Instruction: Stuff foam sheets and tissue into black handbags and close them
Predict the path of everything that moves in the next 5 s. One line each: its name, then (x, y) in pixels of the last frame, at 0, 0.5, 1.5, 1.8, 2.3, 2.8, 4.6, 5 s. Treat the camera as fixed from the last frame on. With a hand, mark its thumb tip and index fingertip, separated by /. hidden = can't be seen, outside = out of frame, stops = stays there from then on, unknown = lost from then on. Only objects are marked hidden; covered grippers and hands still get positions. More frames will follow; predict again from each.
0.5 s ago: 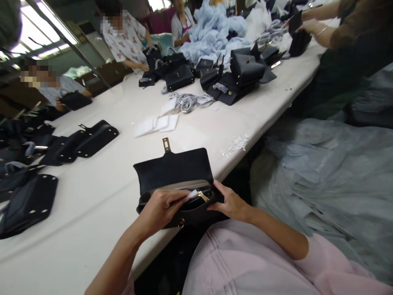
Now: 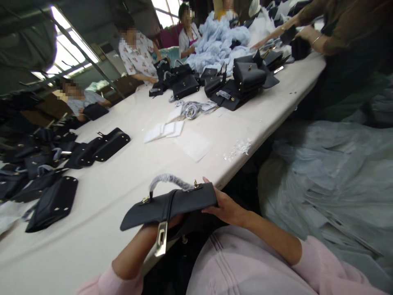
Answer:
black handbag with gold clasp: (175, 210) (173, 198) (176, 208) (168, 206) (170, 200) (158, 224) (205, 48) hidden
right hand: (202, 208)/(203, 177) (195, 205)/(197, 184) (192, 197)/(201, 205) (185, 202)/(196, 216) (182, 218)/(179, 186) (187, 212)/(177, 209) (215, 42)/(212, 52) (158, 148)/(157, 148)

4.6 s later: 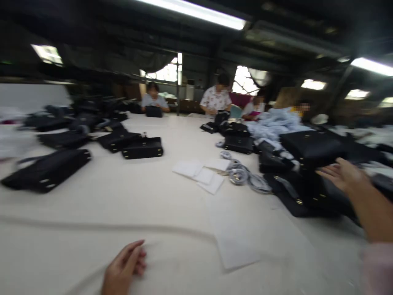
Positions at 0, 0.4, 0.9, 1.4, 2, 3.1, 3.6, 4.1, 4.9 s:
black handbag with gold clasp: (142, 148) (142, 148) (136, 150) (127, 177) outside hidden hidden hidden outside
left hand: (141, 250)/(140, 248) (130, 225)/(137, 225) (125, 215)/(138, 218) (116, 211)/(130, 211) outside/(144, 283) unknown
right hand: (333, 154)/(319, 156) (190, 206)/(188, 201) (145, 156)/(149, 147) (138, 192)/(141, 191) outside unknown

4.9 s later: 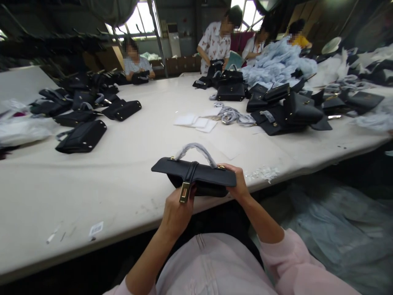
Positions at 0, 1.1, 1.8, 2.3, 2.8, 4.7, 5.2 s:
black handbag with gold clasp: (196, 177) (197, 176) (212, 180) (213, 181) (212, 177) hidden hidden
white foam sheet: (207, 126) (207, 126) (207, 126) (207, 126) (207, 126) (203, 127) (197, 125)
left hand: (191, 191)/(193, 186) (163, 174)/(165, 169) (174, 180)/(175, 173) (183, 177)/(183, 180) (213, 185)/(210, 181) unknown
right hand: (219, 176)/(214, 170) (171, 176)/(167, 176) (201, 177)/(198, 175) (234, 177)/(231, 176) (211, 171)/(208, 170) (200, 126)/(204, 123) (194, 124)/(199, 117)

